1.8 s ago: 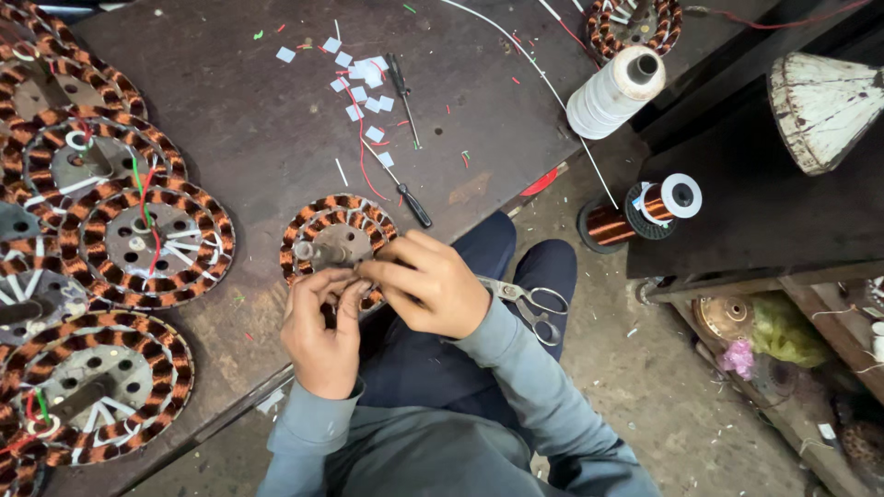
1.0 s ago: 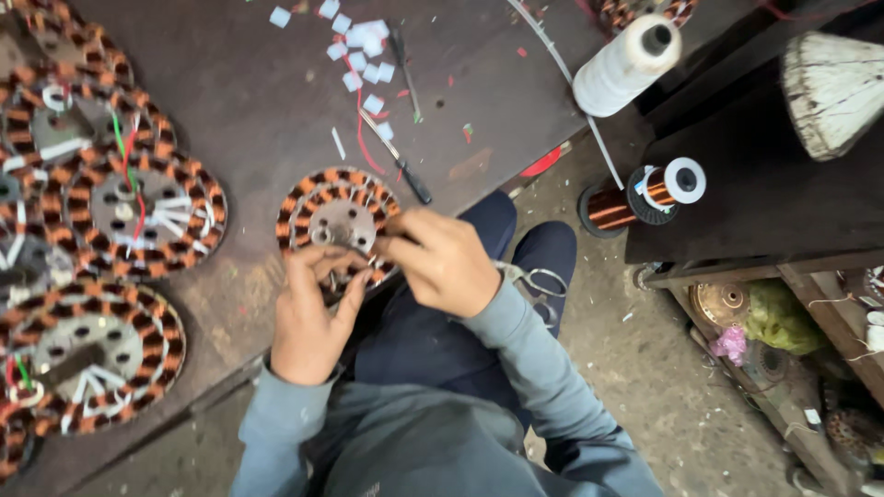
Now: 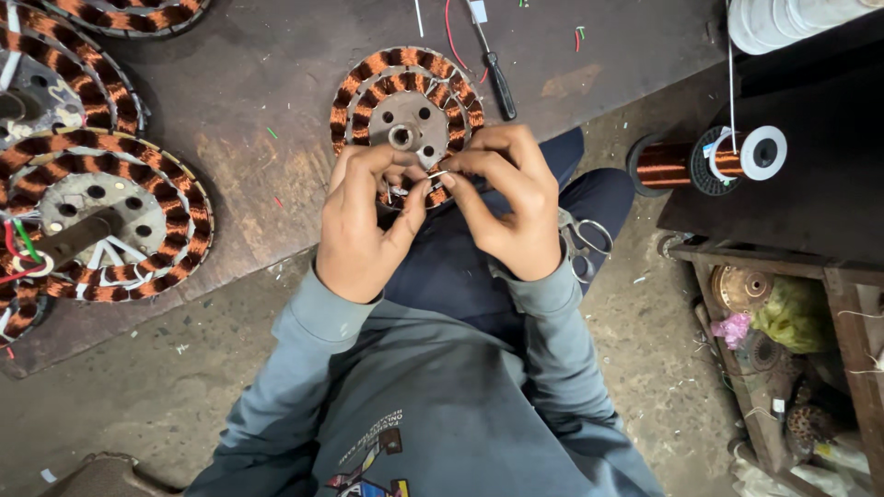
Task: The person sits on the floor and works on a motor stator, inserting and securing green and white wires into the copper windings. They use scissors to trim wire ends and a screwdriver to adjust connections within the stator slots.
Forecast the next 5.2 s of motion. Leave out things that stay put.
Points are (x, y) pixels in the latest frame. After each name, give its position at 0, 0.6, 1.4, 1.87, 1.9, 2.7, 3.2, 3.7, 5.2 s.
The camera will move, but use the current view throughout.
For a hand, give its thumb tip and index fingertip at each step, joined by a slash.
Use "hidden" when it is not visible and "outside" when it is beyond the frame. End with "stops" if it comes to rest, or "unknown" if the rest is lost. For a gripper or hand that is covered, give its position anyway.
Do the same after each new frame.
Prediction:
left hand: (424, 187)/(404, 154) (434, 180)/(420, 170) (440, 181)/(433, 161) (430, 182)/(437, 160) (430, 182)/(437, 162) (433, 207)/(450, 177) (443, 184)/(435, 166) (438, 203)/(439, 178) (408, 183)/(416, 157)
right hand: (450, 177)/(456, 160) (451, 182)/(463, 174) (458, 190)/(459, 174) (485, 156)/(494, 128) (484, 155)/(492, 129) (470, 164)/(481, 138) (467, 173)/(481, 145) (465, 171)/(478, 146) (474, 161)/(487, 137)

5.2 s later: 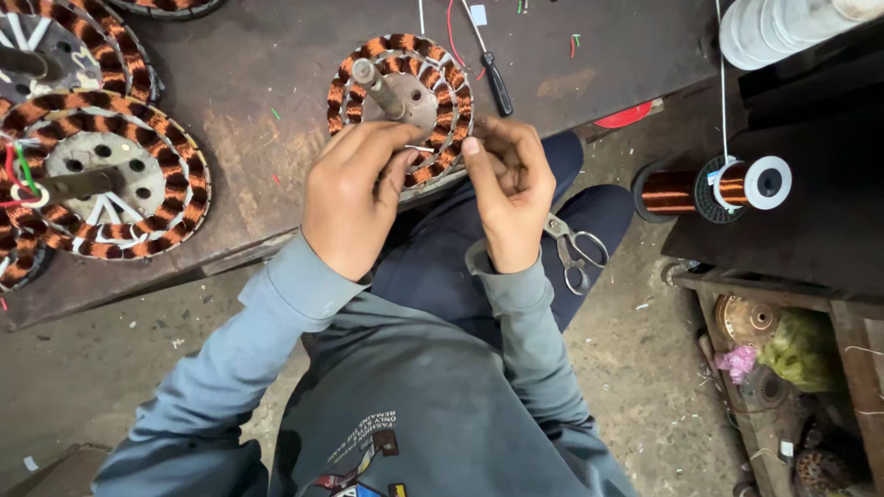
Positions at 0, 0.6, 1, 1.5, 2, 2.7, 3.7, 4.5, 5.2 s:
copper-wound motor stator: (401, 109) (418, 106) (422, 108) (419, 108) (412, 101) (405, 110) stops
left hand: (406, 154)/(414, 127) (425, 150)/(415, 123) (431, 150)/(426, 124) (431, 164)/(434, 142) (427, 154)/(425, 135) (437, 160)/(459, 115) (414, 197)/(448, 153) (431, 201)/(459, 138) (431, 201)/(455, 141)
right hand: (470, 142)/(483, 120) (448, 161)/(462, 153) (451, 168)/(459, 153) (451, 168)/(456, 151) (488, 144)/(512, 116) (471, 144)/(482, 132) (476, 144)/(486, 132) (475, 142)/(479, 131) (475, 142)/(479, 129)

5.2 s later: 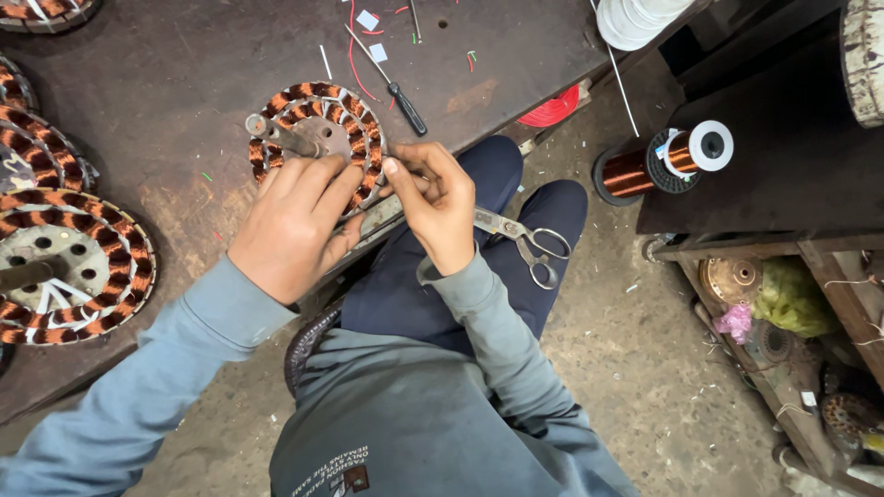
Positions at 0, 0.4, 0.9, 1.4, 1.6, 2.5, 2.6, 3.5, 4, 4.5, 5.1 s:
left hand: (354, 226)/(359, 167) (356, 226)/(358, 168) (356, 228)/(363, 167) (331, 223)/(310, 179) (315, 235)/(283, 190) (325, 209)/(308, 169) (325, 207)/(309, 168) (315, 191)/(313, 173) (332, 196)/(322, 169) (334, 190)/(322, 166) (334, 188)/(320, 162)
right hand: (389, 165)/(391, 152) (389, 165)/(391, 152) (390, 166)/(392, 153) (391, 167)/(391, 146) (396, 168)/(399, 140) (341, 204)/(341, 185) (332, 195)/(334, 184) (336, 187)/(338, 174) (341, 188)/(340, 174) (360, 174)/(361, 163) (385, 165)/(393, 175)

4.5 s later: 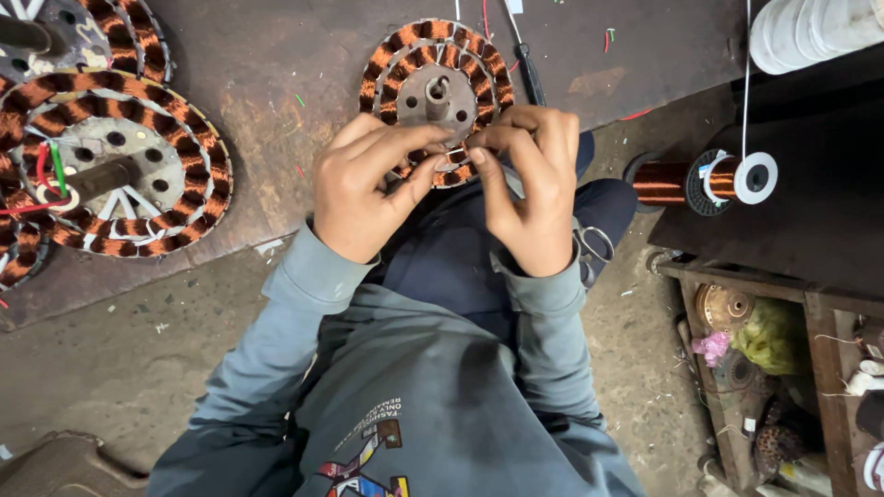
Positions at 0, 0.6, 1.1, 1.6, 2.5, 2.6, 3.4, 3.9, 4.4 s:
copper-wound motor stator: (437, 102) (434, 97) (432, 88) (446, 86) (459, 111) (461, 116) (470, 123) (463, 122) (456, 122)
left hand: (440, 161)/(440, 133) (440, 158)/(437, 126) (439, 148)/(441, 120) (449, 154)/(449, 133) (441, 170)/(463, 144) (443, 170)/(464, 147) (463, 172)/(468, 145) (429, 181)/(453, 124) (432, 177)/(429, 136)
right hand: (474, 151)/(483, 141) (502, 148)/(507, 161) (480, 149)/(494, 141) (467, 158)/(473, 136) (474, 171)/(490, 151) (473, 173)/(487, 150) (485, 174)/(498, 155) (476, 184)/(477, 162) (466, 189)/(475, 172)

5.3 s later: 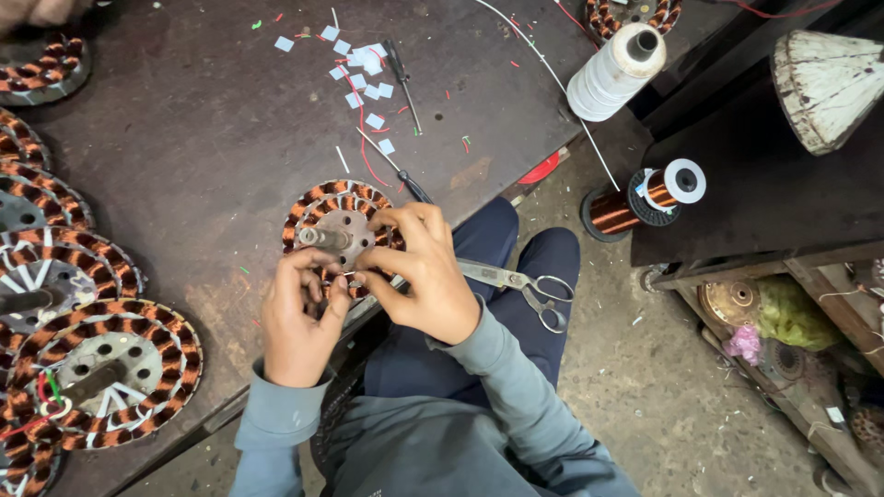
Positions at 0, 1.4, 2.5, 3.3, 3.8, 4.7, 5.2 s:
copper-wound motor stator: (343, 239) (354, 229) (352, 222) (353, 216) (355, 213) (405, 198) (344, 211)
left hand: (342, 280)/(326, 262) (349, 270)/(339, 257) (344, 263)/(338, 252) (369, 285)/(358, 276) (368, 298)/(347, 280) (393, 206)/(359, 191) (326, 224)/(320, 189)
right hand: (368, 282)/(364, 266) (364, 267)/(367, 253) (376, 262)/(373, 250) (391, 254)/(394, 228) (391, 258)/(401, 230) (403, 285)/(433, 254) (397, 289)/(405, 269)

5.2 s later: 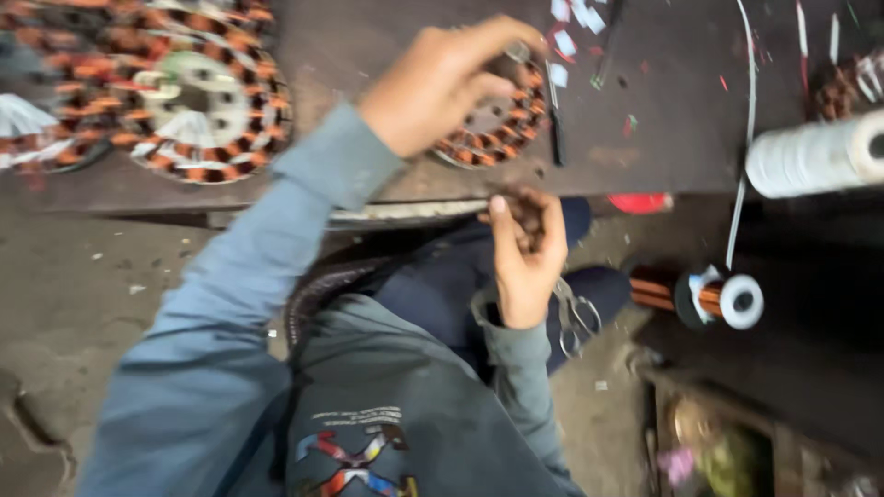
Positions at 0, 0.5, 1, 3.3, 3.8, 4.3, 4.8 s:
copper-wound motor stator: (483, 105) (468, 128) stops
bunch of red and green wires with white sleeves: hidden hidden hidden (839, 135) (817, 133) (858, 144) (717, 136)
left hand: (502, 91)/(530, 51) (442, 148)/(447, 131) (428, 159)/(431, 153) (559, 283)/(566, 275) (588, 279)/(606, 262) (600, 277)/(617, 255) (596, 308)/(614, 287)
right hand: (499, 204)/(517, 192) (575, 215)/(584, 212) (805, 288)/(798, 285) outside (801, 149)/(846, 150) (861, 171)/(882, 165) (720, 174)/(741, 163)

